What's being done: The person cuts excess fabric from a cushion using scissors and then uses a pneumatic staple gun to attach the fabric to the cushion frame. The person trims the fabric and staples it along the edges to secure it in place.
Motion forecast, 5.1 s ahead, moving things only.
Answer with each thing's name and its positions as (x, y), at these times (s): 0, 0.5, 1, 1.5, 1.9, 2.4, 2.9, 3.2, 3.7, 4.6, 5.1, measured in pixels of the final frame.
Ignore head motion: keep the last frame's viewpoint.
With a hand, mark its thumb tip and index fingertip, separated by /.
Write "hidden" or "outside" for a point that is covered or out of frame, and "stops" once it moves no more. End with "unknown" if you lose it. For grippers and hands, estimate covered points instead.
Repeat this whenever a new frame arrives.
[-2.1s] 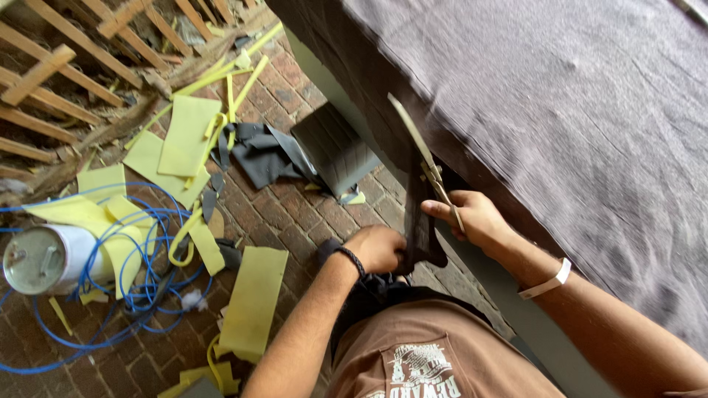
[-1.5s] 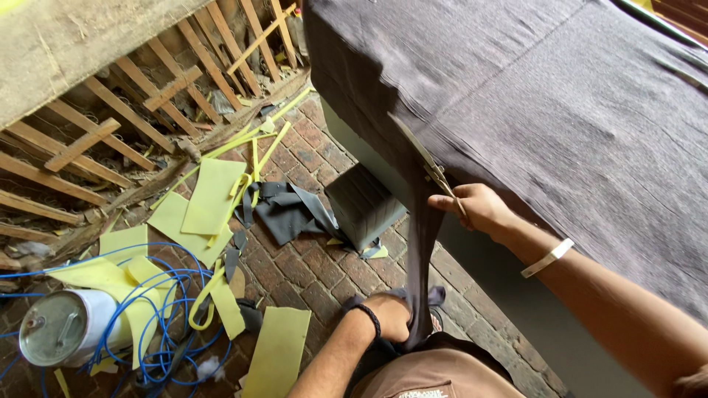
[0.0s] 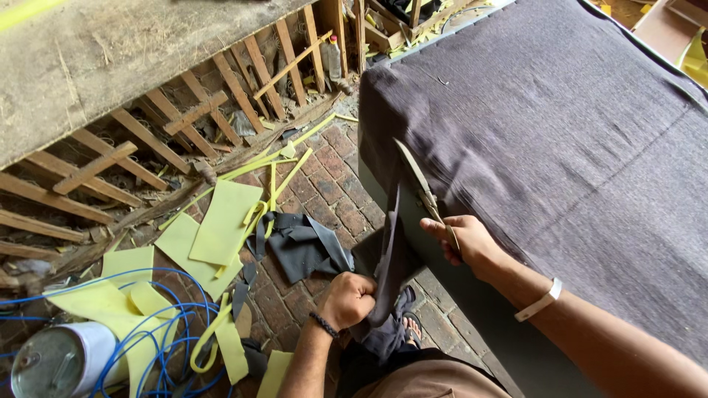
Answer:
large metal scissors: (428, 199) (396, 128) (394, 117) (389, 123) (385, 123) (386, 134) (462, 86) (475, 77) (467, 81) stops
long purple-grey fabric strip: (387, 271) (364, 269) (360, 265) (336, 269) (302, 256) (241, 271) (293, 330) (337, 301) (360, 284) (203, 243) (219, 210)
left hand: (367, 297)/(362, 306) (355, 306)/(360, 317) (341, 323)/(347, 325) (308, 317)/(309, 327) (267, 307)/(273, 311) (203, 305)/(207, 296) (239, 305)/(236, 294) (298, 271)/(302, 260) (331, 252)/(340, 249) (169, 210)/(191, 197) (268, 206)/(258, 192)
right hand: (422, 219)/(437, 241) (396, 157)/(416, 174) (388, 141)/(412, 156) (395, 137)/(409, 161) (393, 134)/(404, 163) (385, 156)/(408, 167) (453, 112)/(472, 128) (468, 109)/(483, 116) (370, 272)/(334, 227) (301, 334)/(294, 320) (251, 193)/(242, 184)

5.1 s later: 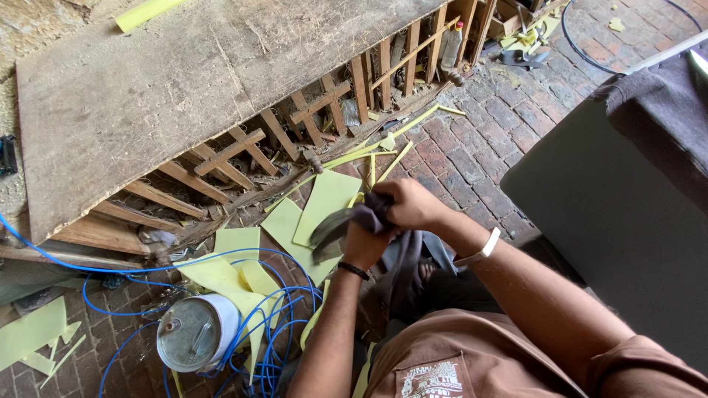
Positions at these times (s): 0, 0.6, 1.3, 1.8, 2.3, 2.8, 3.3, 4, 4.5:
long purple-grey fabric strip: (382, 232) (334, 143) (283, 13) outside (252, 10) outside hidden hidden hidden
left hand: (406, 225)/(391, 206) (279, 119)/(254, 90) outside (325, 11)/(313, 7) (290, 45)/(265, 33) (354, 8)/outside (563, 3)/outside outside outside
right hand: (388, 209)/(378, 197) (426, 153)/(428, 151) (388, 83)/(387, 75) outside (370, 35)/(371, 41) (507, 34)/(504, 40) (666, 25)/(659, 30) outside outside

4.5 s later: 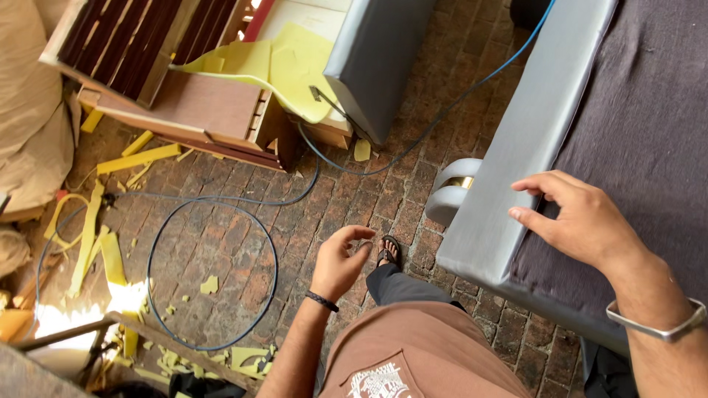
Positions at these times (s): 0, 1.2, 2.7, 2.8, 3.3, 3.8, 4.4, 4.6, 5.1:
large purple-grey fabric cover: (647, 144) (647, 144) (647, 144) (647, 144) outside outside outside outside outside
left hand: (367, 247)/(369, 236) (448, 26)/(452, 25) outside outside outside outside outside outside outside
right hand: (511, 214)/(513, 191) outside outside outside outside outside outside outside outside

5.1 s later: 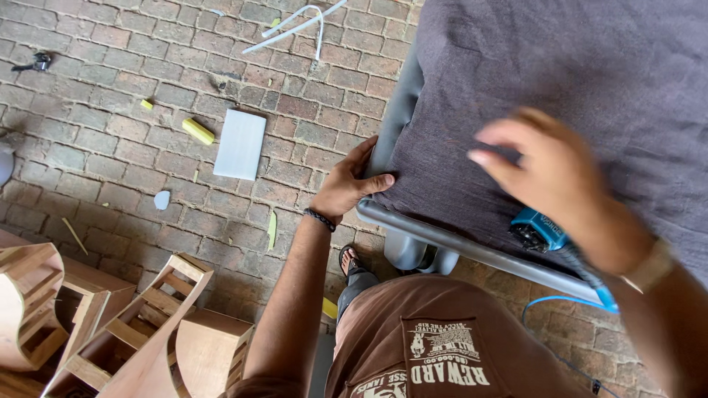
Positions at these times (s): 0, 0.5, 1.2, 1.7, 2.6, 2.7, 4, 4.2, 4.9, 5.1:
blue pneumatic staple gun: (548, 232) (574, 213) (440, 162) (448, 164) (489, 156) (508, 151) (589, 275) (624, 335) outside outside
large purple-grey fabric cover: (575, 88) (565, 105) (564, 99) (571, 99) (588, 81) (588, 81) (588, 81) outside outside outside
left hand: (391, 179)/(377, 136) (396, 180)/(379, 139) (418, 185)/(394, 142) (408, 195)/(393, 151) (332, 181)/(344, 175) (332, 182)/(344, 177) (492, 21)/(504, 3) (532, 15)/outside outside outside
right hand: (471, 166)/(483, 144) (553, 251)/(598, 204) (460, 201)/(479, 209) (471, 207)/(482, 198) (479, 208)/(494, 199) (491, 211)/(499, 192) (517, 303)/(581, 323) (542, 344)/(611, 373) (509, 136)/(589, 147) (550, 124)/(592, 120)

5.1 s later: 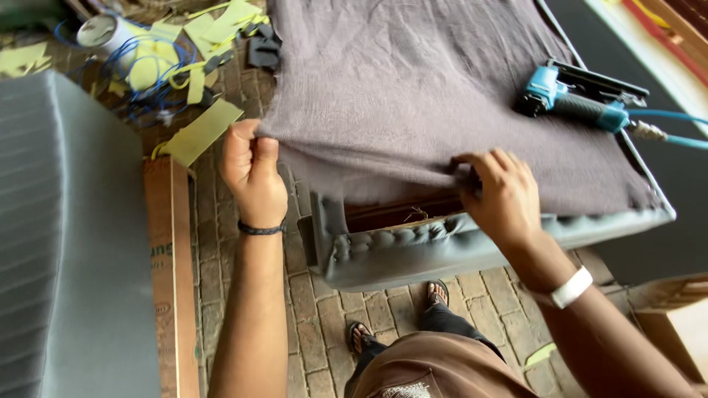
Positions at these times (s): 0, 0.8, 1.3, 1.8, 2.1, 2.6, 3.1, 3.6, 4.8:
blue pneumatic staple gun: (575, 99) (575, 99) (575, 99) (575, 99) (543, 52) (549, 57) (427, 128) (367, 146) (640, 151)
large purple-grey fabric cover: (420, 83) (436, 99) (437, 97) (447, 82) (422, 54) (423, 60) (391, 56) (362, 73) (478, 9)
left hand: (268, 135)/(267, 134) (303, 217)/(305, 220) (378, 195)/(383, 194) (376, 197)/(375, 200) (351, 188)/(357, 197) (354, 186)/(353, 193) (355, 181)/(360, 182) (352, 183)/(358, 181) (485, 159)/(492, 147)
right hand: (460, 184)/(463, 158) (397, 209)/(385, 203) (396, 206)/(386, 205) (447, 189)/(436, 179) (539, 107)/(540, 74) (552, 89)/(570, 45) (461, 177)/(480, 175) (410, 191)/(431, 194) (600, 209)/(603, 211)

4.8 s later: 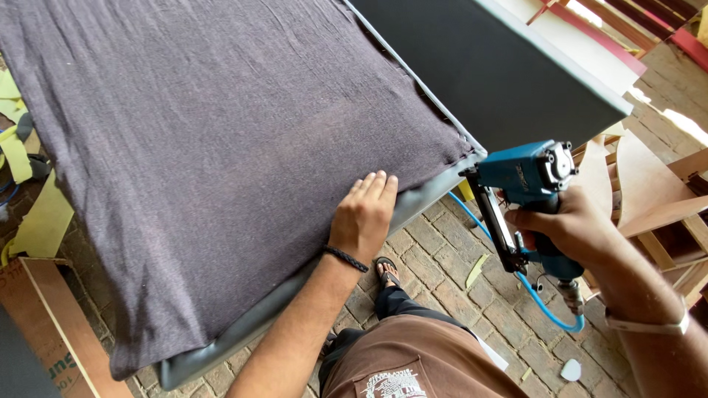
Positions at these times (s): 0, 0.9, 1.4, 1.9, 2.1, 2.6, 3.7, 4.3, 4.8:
blue pneumatic staple gun: (531, 188) (472, 152) (443, 167) (417, 197) (401, 206) (386, 223) (450, 183) (433, 174) (433, 174)
large purple-grey fabric cover: (221, 138) (221, 138) (221, 138) (221, 138) (221, 138) (221, 138) (364, 113) (268, 115) (285, 113)
left hand: (385, 193)/(387, 178) (349, 212)/(343, 197) (370, 226)/(365, 195) (351, 250)/(336, 216) (345, 249)/(332, 224) (289, 259)/(297, 238) (272, 270)/(247, 283) (300, 263)/(289, 268) (299, 245)/(297, 269)
right hand: (510, 219)/(513, 218) (469, 188)/(492, 193) (448, 202)/(471, 202) (425, 227)/(450, 223) (415, 231)/(438, 227) (397, 250)/(429, 241) (436, 194)/(419, 165) (284, 231)/(273, 245) (294, 242)/(279, 235)

